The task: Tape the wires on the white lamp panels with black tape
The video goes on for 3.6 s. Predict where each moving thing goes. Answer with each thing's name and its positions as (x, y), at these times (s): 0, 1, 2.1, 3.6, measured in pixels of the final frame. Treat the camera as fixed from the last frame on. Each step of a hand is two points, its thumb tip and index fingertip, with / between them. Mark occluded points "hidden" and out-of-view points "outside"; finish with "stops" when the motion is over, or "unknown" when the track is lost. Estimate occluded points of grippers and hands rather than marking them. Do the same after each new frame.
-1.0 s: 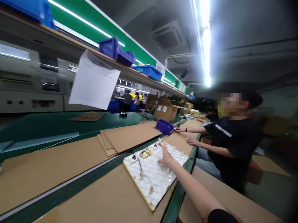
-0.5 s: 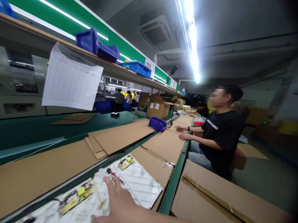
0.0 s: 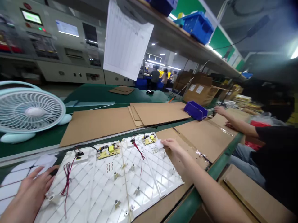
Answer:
white lamp panel: (86, 189) (85, 200) (85, 199) hidden
white square sticker: (159, 144) (156, 151) stops
white square sticker: (47, 162) (54, 163) (54, 164) hidden
left hand: (58, 173)/(45, 163) (52, 174)/(48, 167) (51, 174)/(47, 167) unknown
right hand: (162, 141)/(165, 145) (156, 147)/(159, 149) (156, 147)/(159, 149) (155, 149)/(160, 150)

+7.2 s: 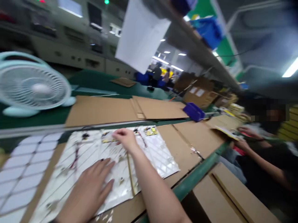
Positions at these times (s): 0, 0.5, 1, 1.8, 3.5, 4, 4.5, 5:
white lamp panel: (86, 173) (83, 185) (80, 184) (81, 185) (83, 178) (96, 186) stops
white square sticker: (111, 136) (96, 151) (94, 158) (95, 159) hidden hidden hidden hidden
red and black wires: (76, 158) (71, 171) stops
left hand: (113, 178)/(116, 164) (100, 193)/(109, 176) (107, 189)/(112, 174) (107, 191)/(112, 174) (107, 195)/(109, 160) unknown
right hand: (111, 134)/(113, 135) (109, 144)/(112, 143) (107, 153)/(109, 153) (107, 155)/(109, 153) (120, 163)/(114, 159) unknown

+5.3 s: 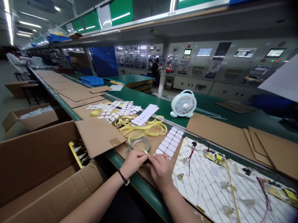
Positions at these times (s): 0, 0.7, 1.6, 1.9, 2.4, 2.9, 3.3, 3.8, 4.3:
strip of black tape: (147, 160) (146, 158) (193, 157) (252, 166) (237, 146) (229, 151) (228, 152) (234, 153) (289, 178)
red and black wires: (190, 156) (190, 156) (190, 156) (189, 156) (210, 156) (209, 158) (208, 158) (211, 156) (225, 160)
left hand: (149, 156)/(143, 165) (142, 158)/(144, 159) (168, 145)/(170, 146) (197, 149)/(199, 152) (208, 155)/(209, 156) (211, 157)/(212, 159) (211, 159)/(215, 157) (212, 156)/(214, 157) (205, 151)/(206, 152)
right hand: (152, 161)/(148, 159) (152, 161)/(157, 165) (185, 171)/(187, 171) (253, 159)/(246, 158) (218, 156)/(235, 149) (216, 157)/(228, 149) (218, 158)/(226, 148) (221, 156)/(233, 150) (262, 167)/(288, 174)

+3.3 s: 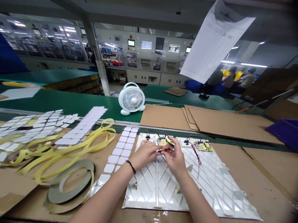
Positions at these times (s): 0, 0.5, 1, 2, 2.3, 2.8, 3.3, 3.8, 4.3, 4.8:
strip of black tape: (170, 141) (174, 140) (205, 142) (164, 148) (154, 155) (152, 150) (152, 155) (152, 157) (153, 155) (153, 154)
red and black wires: (159, 151) (162, 148) (172, 146) (159, 154) (160, 158) (158, 155) (159, 155) (158, 155) (157, 155) hidden
left hand: (160, 153)/(163, 150) (160, 151)/(162, 150) (155, 147)/(156, 147) (147, 151)/(155, 144) (147, 151)/(154, 143) (148, 152)/(155, 140) stops
right hand: (164, 151)/(168, 138) (165, 149)/(174, 137) (192, 142)/(205, 139) (165, 148)/(166, 145) (154, 158)/(156, 152) (152, 156)/(154, 148) (155, 154)/(154, 149) (155, 154)/(156, 155) (156, 155)/(156, 153) (155, 155)/(154, 148)

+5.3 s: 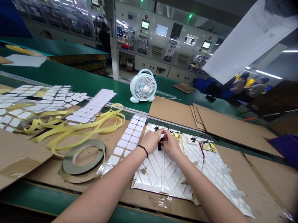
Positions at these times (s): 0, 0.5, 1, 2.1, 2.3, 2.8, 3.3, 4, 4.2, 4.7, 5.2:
roll of black tape: (84, 157) (84, 157) (84, 157) (84, 157) (84, 157) (84, 157) (84, 157) (85, 169) (86, 166) (85, 170) (85, 171)
left hand: (157, 140)/(163, 131) (160, 147)/(159, 148) (159, 145)/(159, 146) (163, 134)/(160, 135) (164, 135)/(161, 136) (164, 133)/(162, 135) (90, 159)/(95, 155) (100, 180)/(104, 178) (102, 179)/(108, 178) (93, 165)/(104, 157) (90, 173)/(97, 164)
right hand: (164, 142)/(161, 135) (165, 143)/(162, 134) (164, 141)/(161, 143) (165, 150)/(161, 143) (165, 151)/(161, 142) (164, 146)/(160, 141) (164, 147)/(159, 143) (108, 175)/(104, 172) (110, 174)/(106, 172) (101, 187)/(97, 179) (106, 183)/(113, 178)

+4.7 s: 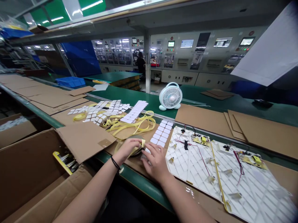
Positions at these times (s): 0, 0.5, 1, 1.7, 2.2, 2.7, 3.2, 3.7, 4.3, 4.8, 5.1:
white lamp panel: (193, 159) (193, 159) (193, 159) (193, 159) (177, 144) (174, 141) stops
white lamp panel: (251, 183) (251, 183) (251, 183) (251, 182) (231, 173) (229, 167) stops
roll of black tape: (134, 148) (135, 148) (137, 143) (137, 137) stops
strip of black tape: (186, 145) (186, 145) (186, 145) (186, 145) (176, 134) stops
strip of black tape: (141, 151) (144, 151) (141, 152) outside (273, 167) (257, 138) (252, 138) (247, 139) (249, 139) (254, 140) outside
red and black wires: (193, 146) (193, 146) (193, 146) (193, 146) (184, 138) (180, 134) stops
red and black wires: (240, 164) (240, 164) (240, 164) (234, 158) (216, 153) (211, 154) (221, 146) (222, 149) (224, 149) (224, 149) (241, 154)
left hand: (139, 144)/(144, 142) (138, 148)/(141, 145) (142, 150)/(143, 152) (183, 151)/(185, 152) (174, 140)/(177, 140) (217, 144)/(218, 147) (226, 144)/(225, 146) (226, 148)/(231, 142) (229, 148)/(240, 145) (228, 147)/(228, 148) (224, 146)/(224, 148)
right hand: (144, 158)/(142, 153) (147, 156)/(151, 154) (143, 166)/(143, 168) (272, 176)/outside (253, 182)/(273, 167) (237, 145)/(251, 137) (236, 147)/(243, 139) (236, 148)/(240, 138) (238, 148)/(242, 140) (238, 147)/(246, 138) (269, 157)/(294, 155)

